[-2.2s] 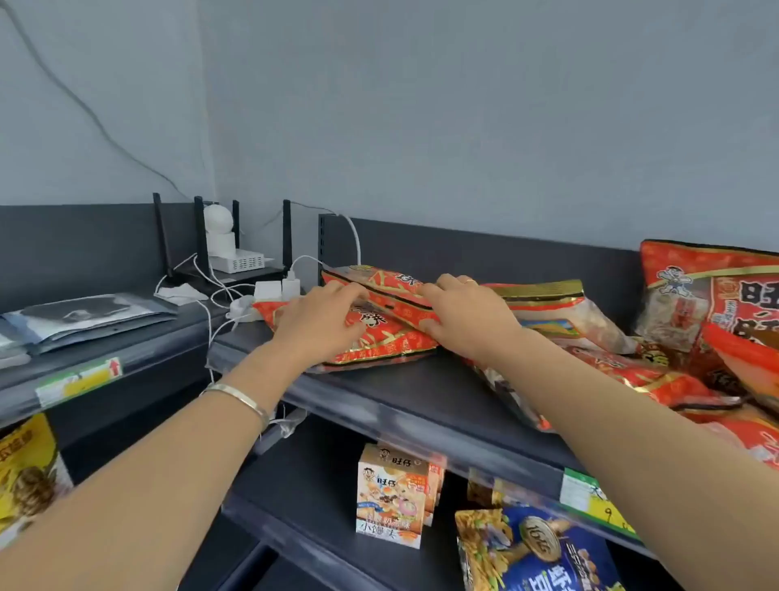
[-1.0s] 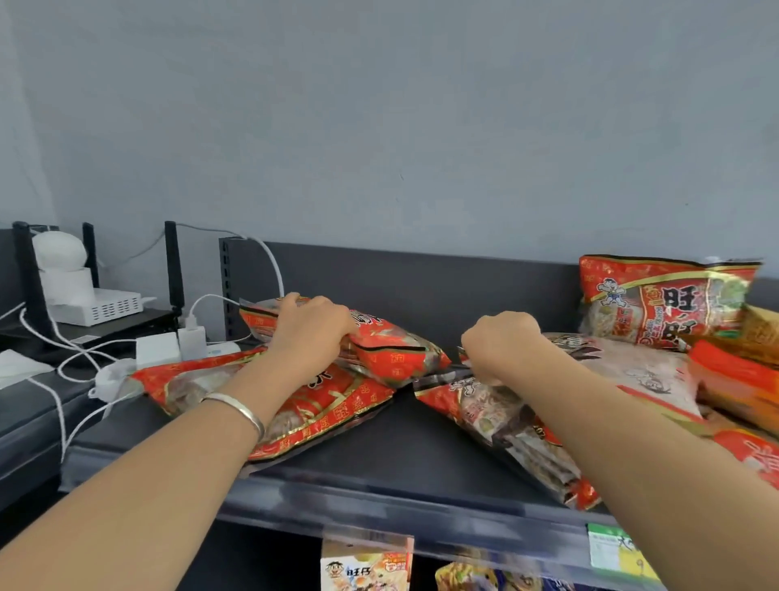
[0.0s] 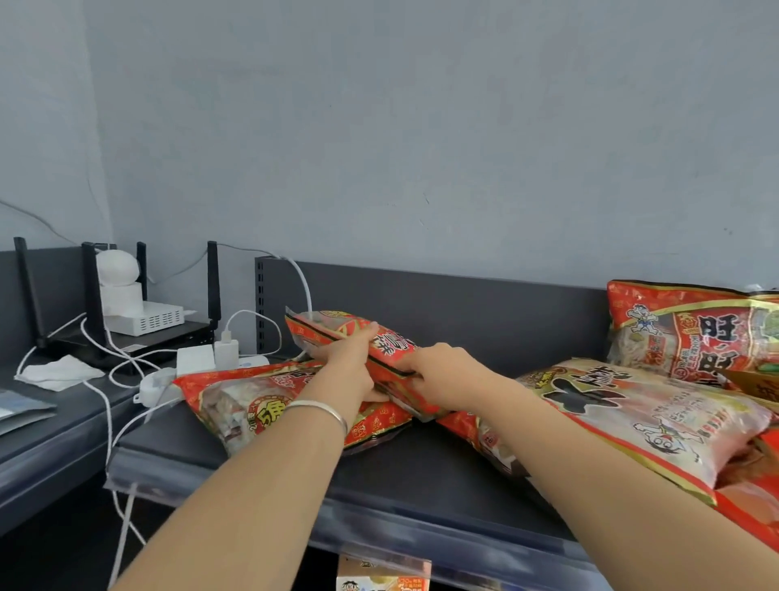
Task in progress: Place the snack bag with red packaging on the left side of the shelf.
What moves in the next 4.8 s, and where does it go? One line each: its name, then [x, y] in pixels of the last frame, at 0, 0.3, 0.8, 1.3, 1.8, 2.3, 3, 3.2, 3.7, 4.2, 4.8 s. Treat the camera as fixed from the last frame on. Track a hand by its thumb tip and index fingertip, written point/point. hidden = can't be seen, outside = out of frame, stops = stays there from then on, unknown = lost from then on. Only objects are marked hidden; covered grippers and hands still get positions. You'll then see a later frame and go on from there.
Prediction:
red rice cracker bag: [371, 356] [361, 336] [348, 281] [425, 274] [432, 336] [427, 334] stops
red rice cracker bag: [280, 408] [280, 408] [280, 408] [280, 408] [280, 408] [280, 408] [300, 418] [305, 420] [342, 339] [419, 311] [417, 343]
left hand: [389, 323]/[339, 344] [330, 328]/[293, 306] [312, 297]/[284, 263] [349, 281]/[308, 265] [400, 315]/[381, 303] [391, 331]/[366, 301] [302, 367]/[293, 371] [300, 367]/[296, 372] [312, 304]/[260, 273] [369, 316]/[353, 289] [390, 321]/[367, 307]
right hand: [402, 373]/[378, 361] [437, 319]/[431, 314] [389, 274]/[375, 301] [448, 271]/[459, 261] [464, 330]/[479, 330] [459, 314]/[494, 310] [341, 366]/[364, 382] [338, 366]/[372, 377] [403, 296]/[412, 294] [449, 340]/[459, 333] [440, 308]/[483, 330]

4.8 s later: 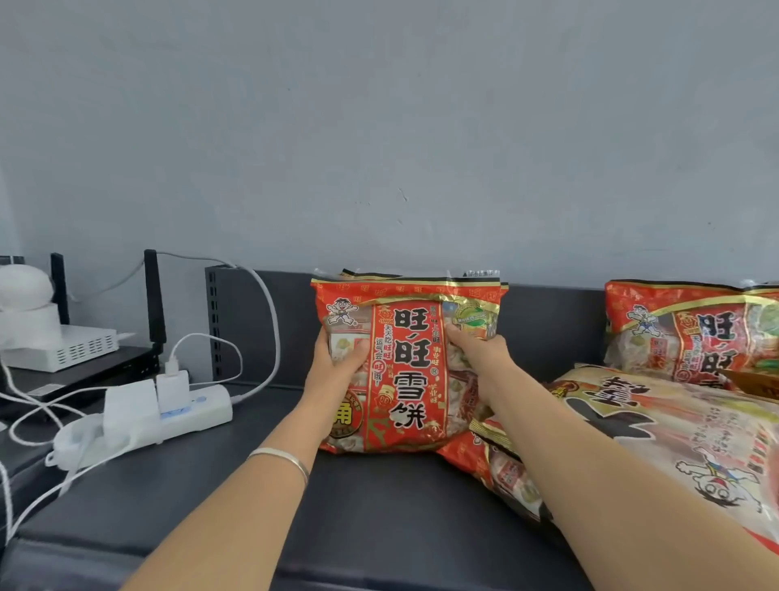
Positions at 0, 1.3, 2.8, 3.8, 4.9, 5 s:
red rice cracker bag: [408, 363] [371, 365] stops
beige large rice cracker bag: [669, 439] [669, 439] outside outside outside outside
left hand: [376, 339]/[345, 322] [524, 359]/[520, 326] [764, 369]/[719, 323] outside outside [759, 402]/[733, 390]
right hand: [430, 320]/[474, 340] [544, 342]/[560, 304] outside outside outside outside/[755, 385]

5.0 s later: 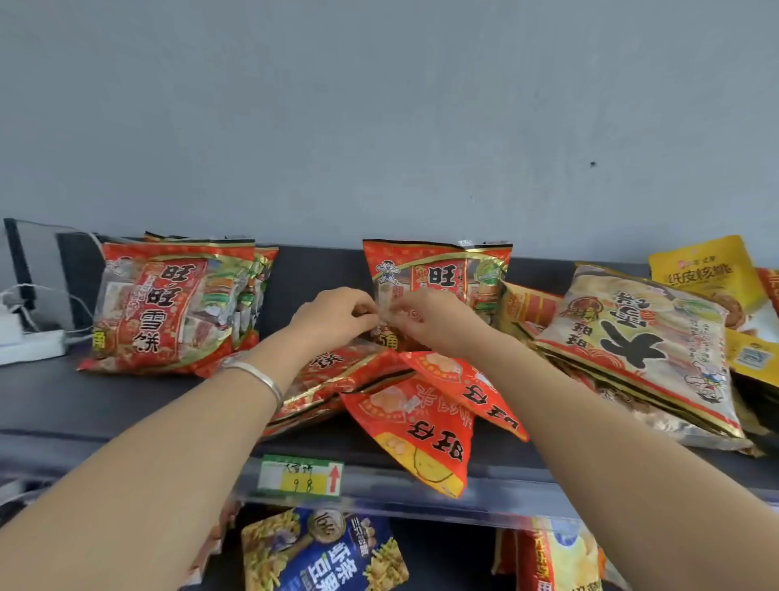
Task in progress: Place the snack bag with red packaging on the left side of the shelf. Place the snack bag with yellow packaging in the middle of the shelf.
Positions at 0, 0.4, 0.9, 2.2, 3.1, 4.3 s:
red rice cracker bag: [319, 380] [319, 380] [311, 384] [165, 298] [127, 330] [185, 319]
red rice cracker bag: [438, 286] [438, 286] [438, 286] [438, 286] [438, 286] [425, 301]
left hand: [379, 316]/[380, 312] [283, 341]/[287, 323] [269, 356]/[238, 356] [99, 249]/[73, 227] [135, 290]/[135, 265] [387, 292]/[387, 269]
right hand: [396, 315]/[390, 307] [321, 345]/[334, 329] [339, 340]/[368, 340] [184, 265]/[216, 272] [210, 281]/[237, 294] [421, 286]/[430, 265]

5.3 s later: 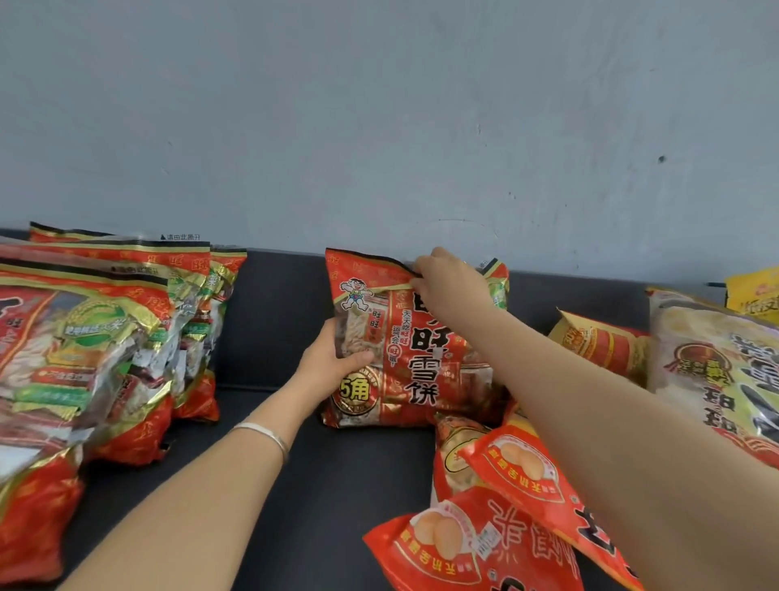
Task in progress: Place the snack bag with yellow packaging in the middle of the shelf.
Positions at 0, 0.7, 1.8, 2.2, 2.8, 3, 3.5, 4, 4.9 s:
beige large rice cracker bag: [724, 372] [724, 372] outside outside outside stops
red rice cracker bag: [414, 344] [397, 341] [395, 329] stops
yellow walnut pouch: [539, 382] [539, 382] [539, 382] [539, 382] [565, 393] [554, 373] [582, 336] [528, 263] [544, 310]
gold chip bag: [602, 345] [602, 345] [602, 345] [602, 345] [602, 345] [602, 345] [602, 345] [602, 345] [601, 364]
left hand: [376, 352]/[353, 319] [393, 319]/[378, 284] outside/[761, 376] [749, 415]/[713, 361] [568, 351]/[558, 329] [537, 333]/[532, 307] [556, 331]/[516, 283] [490, 265]/[483, 255] [501, 305]/[520, 301]
right hand: [413, 272]/[416, 270] [454, 291]/[457, 252] outside outside [583, 424]/[580, 392] [593, 383]/[583, 383] [644, 277]/[635, 291] [637, 285]/[624, 281] [580, 341]/[568, 334]

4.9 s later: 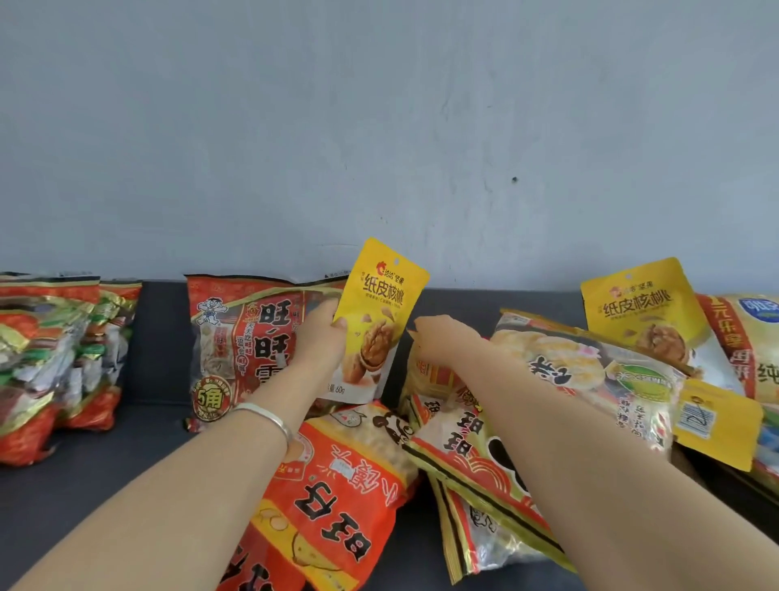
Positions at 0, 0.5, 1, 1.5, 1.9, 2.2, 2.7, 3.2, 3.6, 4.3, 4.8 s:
beige large rice cracker bag: [548, 420] [548, 420] [548, 420] [548, 420] [548, 420] [548, 420] [561, 458] [582, 460] [530, 344] [288, 374] [278, 372]
yellow walnut pouch: [371, 319] [399, 293] [407, 335] [421, 330] stops
gold chip bag: [432, 366] [447, 345] [449, 369] [472, 361] stops
orange-red Wangzai snack bag: [335, 487] [335, 487] [335, 487] [335, 487] [327, 479] [335, 470] [278, 452] [278, 452] [278, 452] [278, 452] [316, 446]
left hand: [338, 317]/[356, 312] [369, 304]/[379, 307] [378, 342]/[367, 317] [339, 401]/[325, 400] [308, 433]/[315, 413] [359, 403]/[359, 383] [521, 416]/[493, 368] [561, 450]/[475, 363] [463, 293]/[420, 243] [241, 371]/[293, 307] [237, 385]/[266, 315]
right hand: [424, 347]/[421, 341] [462, 310]/[452, 306] [433, 331]/[426, 296] [360, 374]/[346, 373] [334, 416]/[325, 406] [383, 397]/[377, 388] [613, 408]/[640, 380] [662, 359]/[676, 382] [616, 272]/[634, 281] [380, 431]/[343, 405] [361, 492]/[329, 413]

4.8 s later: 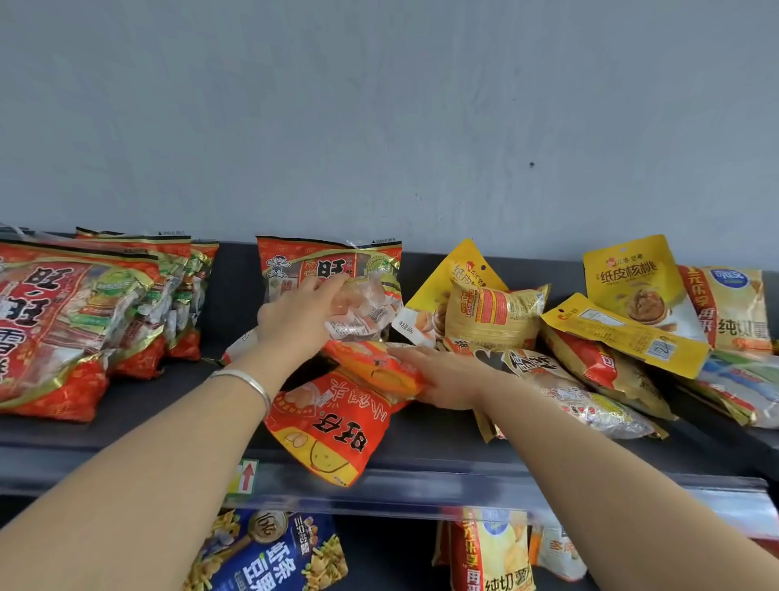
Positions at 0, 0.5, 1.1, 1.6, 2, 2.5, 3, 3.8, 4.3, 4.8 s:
beige large rice cracker bag: [347, 311] [346, 313] [297, 337] [297, 337] [297, 337] [297, 337] hidden hidden hidden hidden
orange-red Wangzai snack bag: [377, 366] [392, 353] [393, 347] [387, 339] [395, 315] [599, 273] outside outside outside outside
orange-red Wangzai snack bag: [331, 424] [331, 424] [370, 410] [355, 395] [366, 393] [607, 381] outside outside outside outside
left hand: [321, 318]/[342, 266] [340, 321]/[322, 277] [368, 440]/[351, 380] [292, 399]/[310, 390] [315, 321]/[334, 294] [499, 245]/[514, 235] outside outside outside/[762, 225] outside
right hand: [412, 397]/[386, 343] [426, 347]/[408, 339] [446, 344]/[424, 338] [436, 337]/[427, 338] [413, 292]/[407, 305] [637, 242]/[610, 250] outside outside outside outside

